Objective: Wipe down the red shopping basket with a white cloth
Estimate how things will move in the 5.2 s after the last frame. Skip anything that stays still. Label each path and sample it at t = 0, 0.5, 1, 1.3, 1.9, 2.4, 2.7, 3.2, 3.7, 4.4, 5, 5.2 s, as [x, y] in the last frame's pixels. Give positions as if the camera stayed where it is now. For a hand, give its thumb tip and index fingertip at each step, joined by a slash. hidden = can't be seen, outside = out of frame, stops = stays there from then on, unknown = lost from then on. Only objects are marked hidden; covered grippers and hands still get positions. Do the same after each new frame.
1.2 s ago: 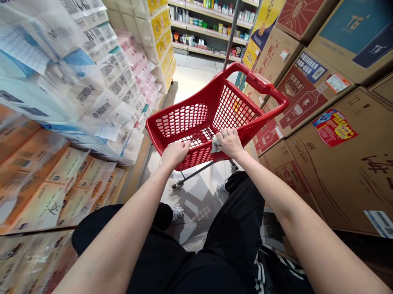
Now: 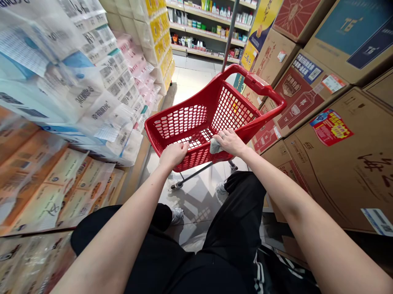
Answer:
white cloth: [216, 145] [217, 144] [214, 145] [215, 145] [214, 144] [214, 144] [213, 146] [211, 143] [204, 148] [208, 150] [194, 152] [195, 153]
right hand: [219, 141]/[216, 138] [221, 140]/[214, 136] [214, 143]/[210, 135] [219, 142]/[209, 135] [218, 139]/[213, 135] [218, 140]/[212, 134] [214, 145]/[212, 134] [213, 143]/[212, 134] [204, 142]/[205, 142] [206, 146]/[212, 141] [198, 140]/[203, 143] [196, 144]/[202, 144]

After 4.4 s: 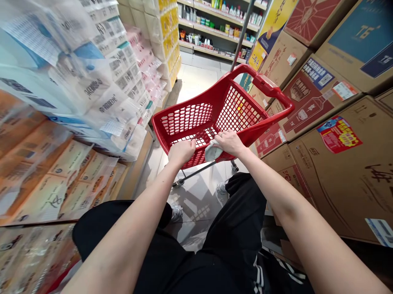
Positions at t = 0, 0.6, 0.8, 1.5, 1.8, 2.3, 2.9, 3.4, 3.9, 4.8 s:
white cloth: [214, 150] [201, 151] [201, 152] [208, 152] [218, 150] [214, 149] [216, 146] [207, 149] [217, 145] [216, 145]
left hand: [194, 140]/[192, 149] [193, 140]/[191, 149] [190, 139]/[189, 148] [191, 139]/[190, 149] [192, 139]/[190, 149] [193, 139]/[190, 148] [190, 143]/[182, 153] [187, 144]/[181, 151] [195, 143]/[189, 151] [192, 141]/[187, 149]
right hand: [213, 146]/[218, 141] [205, 139]/[209, 143] [203, 143]/[208, 144] [207, 144]/[211, 144] [218, 143]/[216, 141] [215, 137]/[217, 139] [216, 133]/[217, 138] [207, 137]/[209, 138] [215, 132]/[217, 135] [214, 130]/[217, 132]

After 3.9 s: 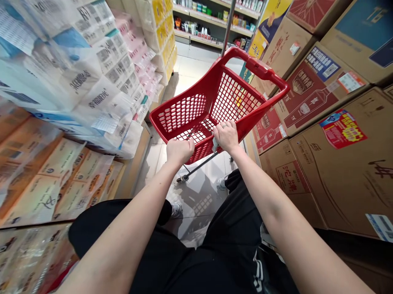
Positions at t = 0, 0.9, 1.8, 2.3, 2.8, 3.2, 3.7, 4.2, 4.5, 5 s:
white cloth: [216, 142] [215, 142] [214, 145] [203, 151] [222, 145] [205, 151] [211, 152] hidden hidden hidden
right hand: [214, 128]/[216, 132] [212, 125]/[216, 128] [212, 130]/[216, 132] [202, 136]/[205, 140] [218, 130]/[222, 133] [203, 141]/[207, 139] [206, 142]/[208, 139] [201, 139]/[207, 139] [202, 137]/[205, 140] [200, 134]/[204, 139]

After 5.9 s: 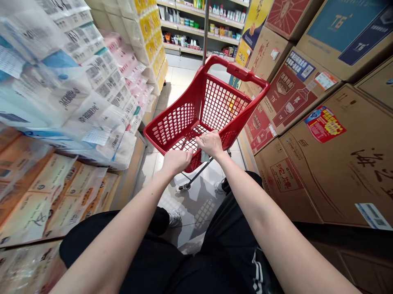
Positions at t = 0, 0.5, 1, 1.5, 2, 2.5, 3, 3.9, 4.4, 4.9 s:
red shopping cart: [203, 115] [201, 113] [200, 114] [200, 113] [200, 113] [199, 113] [198, 112] [198, 111] [192, 111] [185, 111]
white cloth: [205, 153] [212, 137] [213, 138] [214, 138] [212, 140] [208, 142] [220, 128] [217, 128] [213, 127] [206, 131]
left hand: [192, 150]/[185, 159] [185, 147]/[179, 154] [185, 147]/[180, 156] [185, 147]/[182, 156] [186, 146]/[182, 155] [187, 147]/[184, 154] [188, 145]/[185, 153] [202, 147]/[196, 153] [201, 150]/[193, 157] [183, 149]/[178, 156]
right hand: [197, 137]/[201, 145] [197, 140]/[198, 143] [198, 141]/[199, 143] [209, 139]/[209, 135] [203, 141]/[208, 137] [198, 148]/[201, 145] [213, 130]/[213, 131] [216, 131]/[225, 122] [215, 130]/[219, 126] [205, 138]/[214, 132]

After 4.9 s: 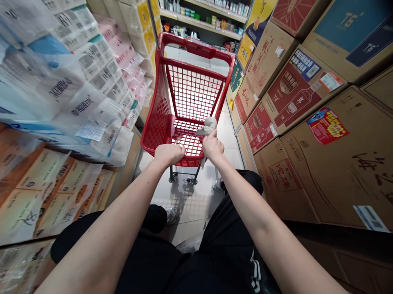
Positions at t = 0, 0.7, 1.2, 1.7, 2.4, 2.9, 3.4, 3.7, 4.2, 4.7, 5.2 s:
red shopping cart: [187, 107] [186, 108] [186, 107] [189, 108] [194, 109] [198, 108] [201, 109] stops
white cloth: [208, 129] [206, 133] [210, 136] [209, 140] [199, 147] [215, 133] [216, 137] [219, 133] [211, 146] [218, 135] [213, 144]
left hand: [184, 147]/[178, 154] [185, 150]/[177, 157] [184, 150]/[178, 156] [185, 147]/[180, 154] [189, 147]/[183, 153] [193, 148]/[188, 154] [197, 148]/[191, 154] [199, 148]/[193, 154] [195, 147]/[190, 153] [201, 148]/[195, 154] [197, 148]/[192, 153]
right hand: [207, 137]/[216, 130] [206, 137]/[212, 137] [212, 144]/[208, 149] [213, 143]/[211, 144] [205, 140]/[206, 141] [219, 125]/[226, 121] [222, 132]/[226, 133] [224, 131]/[229, 132] [218, 144]/[227, 136] [226, 134]/[233, 127] [221, 141]/[229, 129]

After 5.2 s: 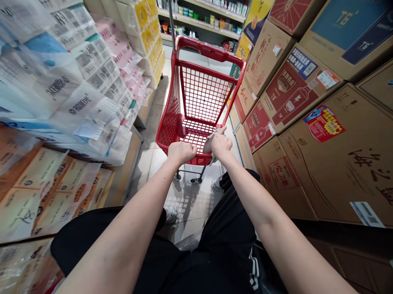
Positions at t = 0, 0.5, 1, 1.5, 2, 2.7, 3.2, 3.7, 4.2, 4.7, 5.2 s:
white cloth: [211, 143] [210, 144] [215, 139] [210, 149] [210, 140] [205, 161] [201, 162] [203, 161] [204, 161] [201, 160] [194, 163]
left hand: [194, 146]/[190, 152] [195, 145]/[190, 151] [201, 147]/[196, 153] [194, 144]/[189, 150] [192, 144]/[186, 151] [190, 145]/[186, 151] [191, 146]/[187, 151] [194, 147]/[189, 152] [191, 147]/[187, 152] [179, 145]/[174, 148] [175, 146]/[172, 149]
right hand: [219, 139]/[227, 127] [218, 142]/[227, 131] [222, 137]/[231, 126] [213, 146]/[224, 139] [215, 132]/[217, 126] [200, 146]/[204, 151] [198, 153]/[202, 154] [203, 161]/[207, 156] [200, 159]/[204, 155] [204, 154]/[206, 154] [183, 156]/[197, 157]

